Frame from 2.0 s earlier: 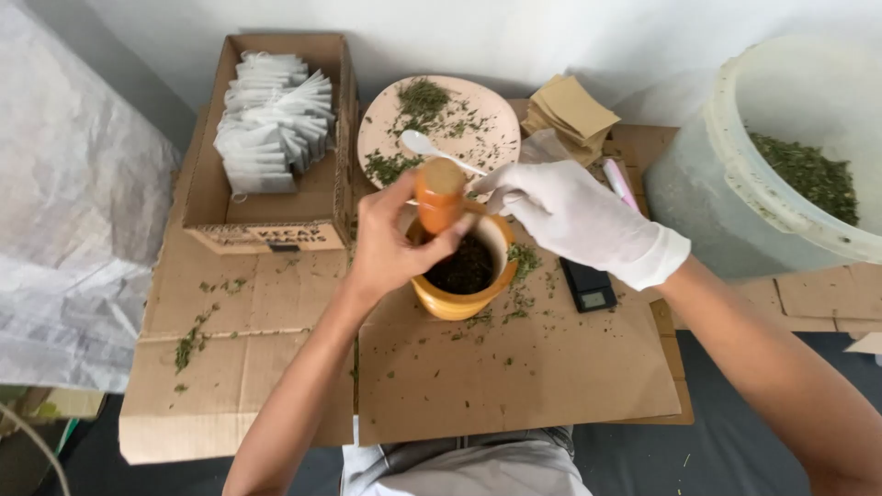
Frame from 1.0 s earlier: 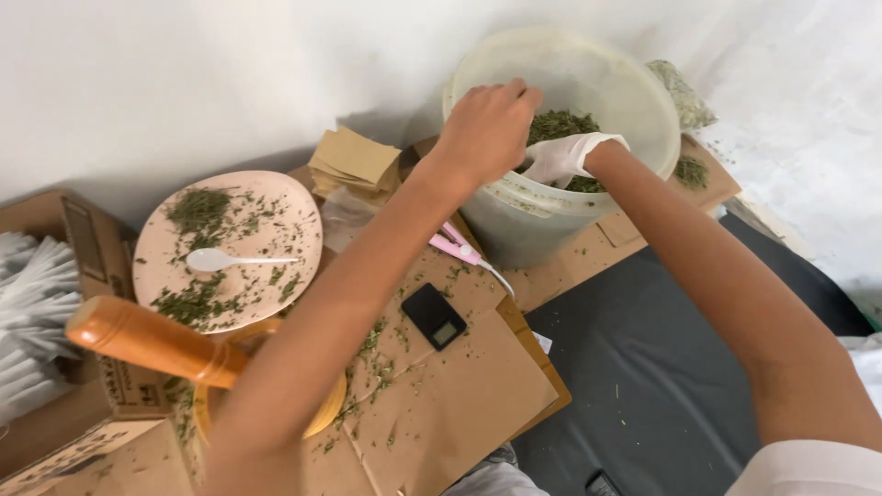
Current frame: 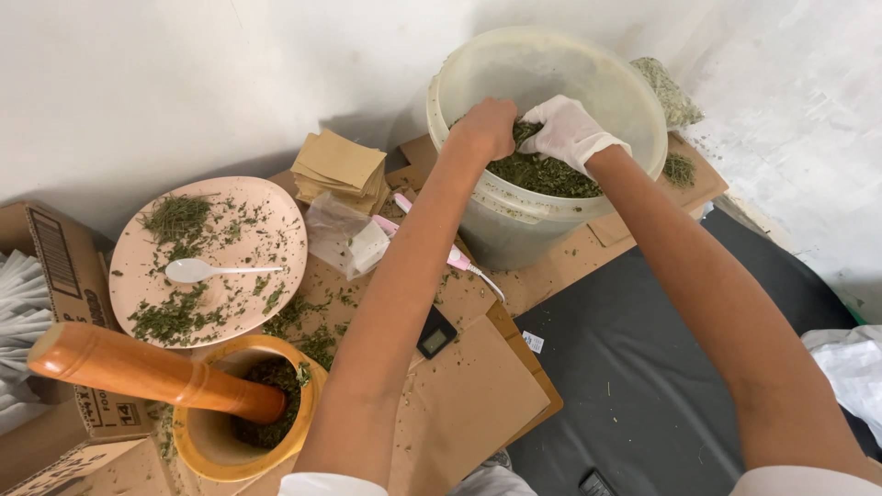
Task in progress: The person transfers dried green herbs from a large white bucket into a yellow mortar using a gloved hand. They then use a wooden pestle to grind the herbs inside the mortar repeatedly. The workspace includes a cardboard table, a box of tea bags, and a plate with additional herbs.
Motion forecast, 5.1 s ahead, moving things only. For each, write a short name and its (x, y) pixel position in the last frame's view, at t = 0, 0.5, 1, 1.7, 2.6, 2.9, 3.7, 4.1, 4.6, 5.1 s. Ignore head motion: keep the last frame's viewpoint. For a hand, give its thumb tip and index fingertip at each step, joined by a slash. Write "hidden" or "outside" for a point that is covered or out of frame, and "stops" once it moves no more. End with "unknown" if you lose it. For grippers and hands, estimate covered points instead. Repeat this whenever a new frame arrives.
wooden pestle: (163, 375) (163, 375) (163, 375) (163, 375) (131, 338) (31, 384) (134, 385) (217, 376) (190, 377) (187, 384)
yellow mortar: (252, 411) (252, 411) (252, 411) (252, 411) (252, 411) (252, 411) (252, 411) (234, 417) (273, 390) (264, 396)
handful of dried green herbs: (525, 132) (537, 122) (541, 118) (401, 124) (269, 321) (269, 323) hidden hidden hidden hidden
left hand: (507, 132)/(501, 144) (518, 128)/(514, 133) (507, 128)/(515, 126) (371, 104)/(384, 74) (176, 284)/(177, 259) (145, 339)/(119, 289) (204, 367)/(163, 288) outside/(203, 360) (285, 461)/(228, 361) (269, 464)/(216, 372)
right hand: (522, 148)/(528, 119) (528, 137)/(530, 118) (534, 128)/(526, 112) (391, 128)/(380, 120) (262, 335)/(237, 317) (269, 338)/(264, 317) (179, 397)/(173, 376) (209, 392)/(224, 362) (190, 389)/(205, 372) (184, 417)/(200, 392)

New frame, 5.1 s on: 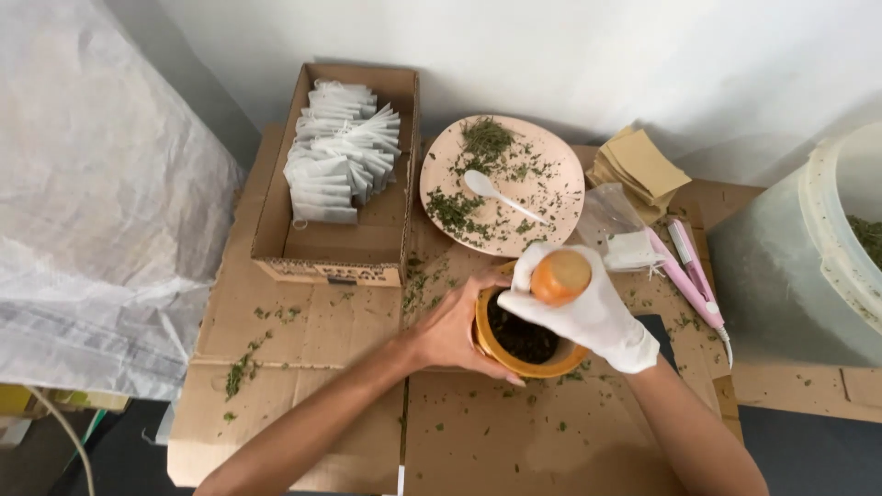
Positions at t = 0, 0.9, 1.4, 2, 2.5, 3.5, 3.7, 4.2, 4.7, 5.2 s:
wooden pestle: (549, 287) (538, 311) (559, 283) (554, 287) (555, 284) (551, 293) (550, 291) (549, 296) (550, 294) (563, 279)
right hand: (501, 307)/(525, 295) (492, 334)/(514, 322) (518, 299)/(533, 282) (508, 312)/(524, 292) (511, 289)/(532, 276) (513, 314)/(530, 299) (513, 319)/(527, 303) (507, 328)/(523, 309) (507, 330)/(527, 309) (521, 305)/(539, 279)

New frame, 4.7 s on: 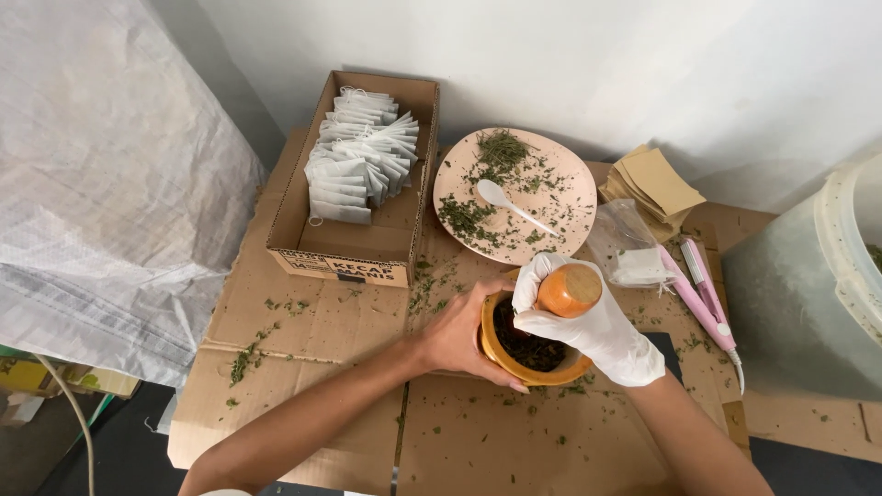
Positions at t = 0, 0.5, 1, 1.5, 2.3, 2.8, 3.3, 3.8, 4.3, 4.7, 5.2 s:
wooden pestle: (553, 299) (568, 285) (559, 301) (561, 297) (569, 267) (557, 270) (562, 266) (560, 268) (565, 268) (562, 278) (561, 286)
yellow mortar: (536, 331) (539, 330) (538, 331) (539, 330) (536, 297) (532, 297) (533, 304) (532, 300) (536, 299) (531, 302) (530, 306)
left hand: (510, 385)/(508, 285) (521, 384)/(520, 281) (518, 385)/(514, 288) (519, 383)/(516, 287) (528, 353)/(517, 256) (521, 353)/(515, 259) (521, 359)/(515, 262) (522, 355)/(514, 257) (521, 243)/(551, 227) (537, 244)/(568, 241) (536, 239)/(562, 242)
right hand: (506, 329)/(528, 310) (522, 307)/(541, 282) (512, 331)/(524, 313) (517, 317)/(535, 296) (518, 266)/(540, 264) (503, 292)/(528, 260) (517, 273)/(536, 269) (522, 268)/(538, 275) (516, 286)/(532, 264) (563, 257)/(550, 253) (511, 306)/(527, 283)

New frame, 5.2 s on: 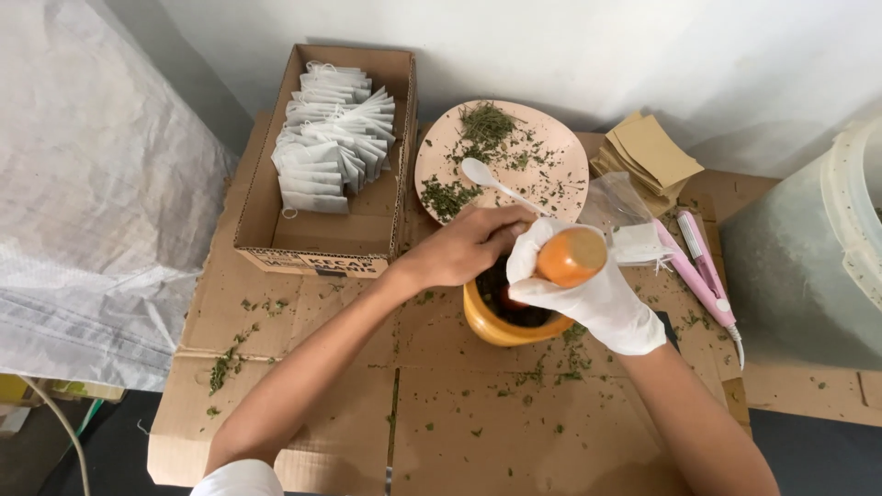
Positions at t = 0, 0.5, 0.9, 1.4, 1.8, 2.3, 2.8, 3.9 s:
wooden pestle: (551, 271) (554, 257) (580, 265) (553, 266) (547, 264) (565, 258) (550, 274) (557, 264)
right hand: (498, 296)/(514, 270) (503, 262)/(521, 246) (560, 271)/(567, 248) (517, 287)/(532, 263) (506, 281)/(521, 266) (519, 272)/(529, 257) (511, 306)/(522, 277) (511, 301)/(521, 266)

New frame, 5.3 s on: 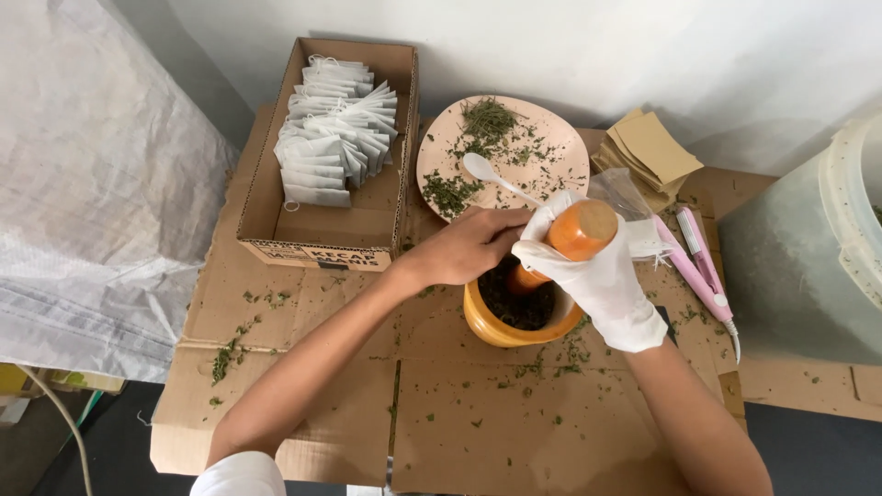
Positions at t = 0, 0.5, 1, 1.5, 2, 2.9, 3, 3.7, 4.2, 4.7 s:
wooden pestle: (558, 249) (572, 256) (561, 255) (571, 252) (568, 264) (562, 263) (563, 260) (562, 260) (560, 249) (566, 263)
right hand: (595, 215)/(566, 211) (530, 270)/(545, 249) (514, 280)/(528, 256) (526, 278)/(541, 257) (526, 287)/(540, 269) (524, 282)/(535, 261) (526, 286)/(535, 261) (511, 268)/(529, 249) (513, 272)/(527, 255) (522, 276)/(537, 257)

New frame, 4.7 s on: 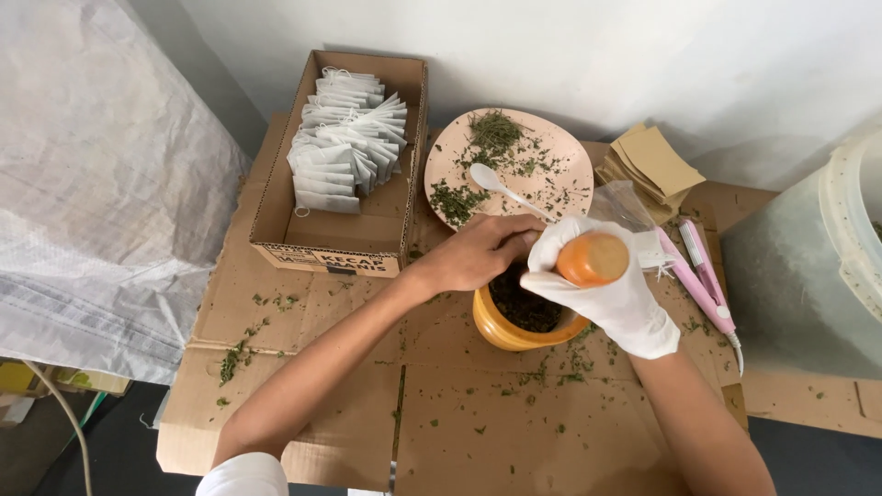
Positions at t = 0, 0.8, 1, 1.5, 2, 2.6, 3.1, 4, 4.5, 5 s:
wooden pestle: (571, 267) (565, 266) (572, 259) (564, 262) (562, 266) (570, 267) (548, 264) (577, 271) (578, 259) (573, 266)
right hand: (527, 279)/(542, 261) (517, 289)/(532, 261) (521, 272)/(536, 258) (511, 275)/(526, 258) (518, 271)/(532, 247) (524, 275)/(537, 253) (526, 278)/(540, 260) (567, 296)/(575, 279) (560, 276)/(561, 258) (528, 297)/(543, 277)

